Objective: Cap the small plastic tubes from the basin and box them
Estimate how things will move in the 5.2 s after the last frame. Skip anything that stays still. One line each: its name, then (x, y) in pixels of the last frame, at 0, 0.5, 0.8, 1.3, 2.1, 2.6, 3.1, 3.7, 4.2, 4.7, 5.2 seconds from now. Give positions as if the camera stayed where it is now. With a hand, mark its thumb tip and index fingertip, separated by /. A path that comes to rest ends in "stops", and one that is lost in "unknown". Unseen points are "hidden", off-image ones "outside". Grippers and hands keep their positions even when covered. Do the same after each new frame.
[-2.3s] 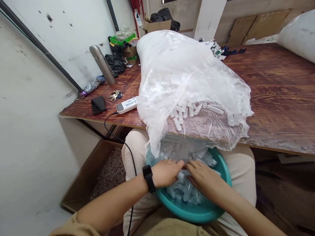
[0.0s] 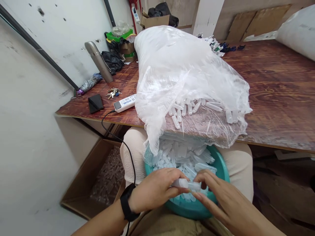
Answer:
bunch of small translucent plastic tubes: (187, 185) (184, 186) (182, 180) (180, 170) (165, 161) (166, 165) (171, 160) (186, 168) (180, 154) (173, 168) (180, 182)
small translucent plastic tube: hidden hidden hidden hidden hidden hidden hidden hidden hidden (186, 170) (192, 180)
left hand: (189, 192)/(188, 184) (190, 196)/(183, 190) (186, 190)/(186, 181) (184, 176)/(181, 175) (180, 158)/(173, 154) (182, 162)/(176, 159) (186, 157)/(181, 153) (179, 170)/(182, 169) (189, 164)/(181, 159) (187, 176)/(184, 169) (189, 185)/(189, 175)
right hand: (195, 188)/(197, 194) (195, 192)/(197, 202) (194, 170)/(191, 174) (191, 165)/(184, 165) (191, 172)/(194, 162) (197, 170)/(196, 165) (194, 167)/(195, 190) (181, 185)/(171, 185) (182, 187)/(171, 185) (197, 172)/(190, 162) (198, 180)/(191, 168)

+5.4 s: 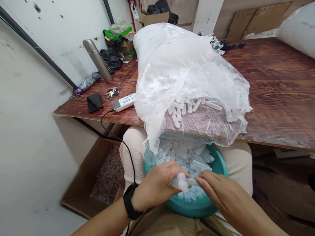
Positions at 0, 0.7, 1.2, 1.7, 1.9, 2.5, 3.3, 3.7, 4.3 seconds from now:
bunch of small translucent plastic tubes: (181, 182) (184, 170) (181, 171) (178, 162) (173, 169) (177, 179) (181, 201) (183, 210) (102, 172)
small translucent plastic tube: hidden hidden hidden hidden hidden (191, 176) (194, 185) (194, 186) hidden
left hand: (188, 185)/(189, 176) (188, 172)/(187, 166) (175, 176)/(175, 171) (191, 169)/(186, 171) (185, 163)/(187, 170) (184, 184)/(186, 175) (186, 190)/(190, 193) (187, 193)/(191, 197) (107, 163)/(97, 162)
right hand: (198, 183)/(194, 185) (196, 165)/(189, 159) (195, 176)/(189, 179) (198, 175)/(190, 178) (193, 172)/(186, 172) (203, 180)/(191, 167) (201, 191)/(195, 185) (200, 190)/(198, 193) (191, 176)/(187, 176)

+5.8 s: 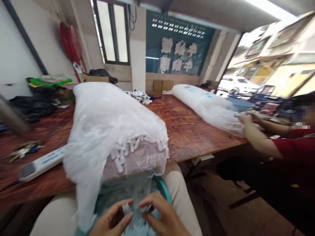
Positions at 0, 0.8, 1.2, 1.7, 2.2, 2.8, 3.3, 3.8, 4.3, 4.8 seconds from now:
bunch of small translucent plastic tubes: (127, 209) outside outside outside (138, 223) (132, 203) (112, 230) (110, 229) outside outside
small translucent plastic tube: hidden hidden hidden hidden hidden hidden hidden hidden (130, 232) outside
left hand: (132, 210)/(132, 201) outside outside outside (134, 228)/(135, 219) (134, 208)/(130, 208) (120, 230)/(125, 221) (119, 226)/(121, 220) outside/(126, 229) outside
right hand: (144, 213)/(139, 207) outside outside outside (140, 235)/outside outside (139, 228)/(131, 234) outside (136, 231)/(127, 220) (136, 231)/(134, 222)

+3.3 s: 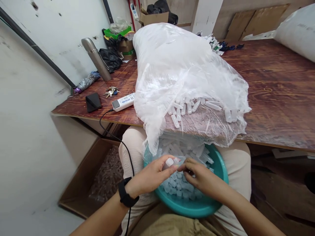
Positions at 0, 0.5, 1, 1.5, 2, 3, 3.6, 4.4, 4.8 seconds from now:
bunch of small translucent plastic tubes: (169, 163) (168, 161) (173, 172) (174, 173) (178, 178) (188, 179) (180, 160) (178, 174) (179, 174)
small translucent plastic tube: hidden hidden (184, 171) (185, 175) (191, 181) hidden hidden hidden hidden
left hand: (178, 167)/(179, 163) (177, 163)/(175, 161) (181, 176)/(180, 168) (186, 180)/(181, 179) (192, 187)/(185, 186) (192, 182)/(188, 178) (179, 163)/(177, 159) (189, 180)/(187, 173) (192, 182)/(188, 175)
right hand: (186, 172)/(178, 171) (183, 179)/(173, 176) (188, 173)/(179, 162) (195, 176)/(190, 168) (198, 185)/(191, 178) (197, 175)/(189, 165) (192, 180)/(186, 183) (195, 175)/(191, 169) (197, 174)/(189, 162)

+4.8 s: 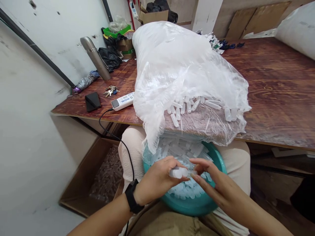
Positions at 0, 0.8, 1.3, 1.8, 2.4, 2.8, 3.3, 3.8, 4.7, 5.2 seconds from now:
bunch of small translucent plastic tubes: (178, 173) (177, 155) (178, 159) (180, 159) (183, 178) (183, 184) (188, 187) (189, 190) (179, 160) (179, 157)
small translucent plastic tube: hidden hidden hidden (192, 164) (194, 173) (192, 174) (195, 174) (196, 177) hidden hidden
left hand: (190, 181)/(186, 174) (176, 161)/(176, 156) (175, 164)/(174, 160) (187, 165)/(181, 163) (184, 174)/(188, 171) (183, 179)/(188, 175) (185, 178)/(190, 177) (183, 178)/(190, 177) (173, 161)/(175, 158) (188, 164)/(181, 164)
right hand: (196, 173)/(188, 161) (190, 169)/(188, 166) (191, 180)/(183, 178) (199, 164)/(197, 157) (199, 177)/(193, 169) (199, 183)/(191, 169) (200, 178)/(191, 167) (201, 178)/(191, 166) (190, 181)/(183, 179) (185, 181)/(178, 181)

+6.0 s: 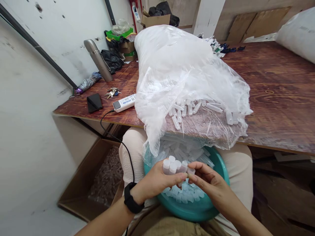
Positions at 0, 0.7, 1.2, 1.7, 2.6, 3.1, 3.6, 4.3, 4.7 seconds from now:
bunch of small translucent plastic tubes: (172, 166) (183, 192) (186, 198) (161, 199) hidden hidden hidden hidden hidden
small translucent plastic tube: (183, 168) (192, 179) (199, 187) hidden hidden hidden hidden hidden hidden
small translucent plastic cap: (191, 170) (197, 180) hidden hidden hidden hidden hidden hidden hidden
small translucent plastic tube: hidden hidden hidden hidden hidden (184, 172) (183, 177) (189, 184) (189, 184)
small translucent plastic cap: hidden hidden hidden hidden hidden hidden (193, 178) (201, 183) (200, 184)
left hand: (191, 176)/(185, 178) (183, 181)/(188, 177) (186, 186)/(191, 181) (162, 188)/(166, 180) (182, 173)/(180, 167) (187, 181)/(185, 169) (184, 185)/(185, 173) (194, 192)/(194, 185) (191, 191)/(192, 181)
right hand: (190, 173)/(186, 168) (200, 185)/(191, 168) (204, 186)/(203, 190) (188, 189)/(181, 182) (185, 194)/(175, 189) unknown

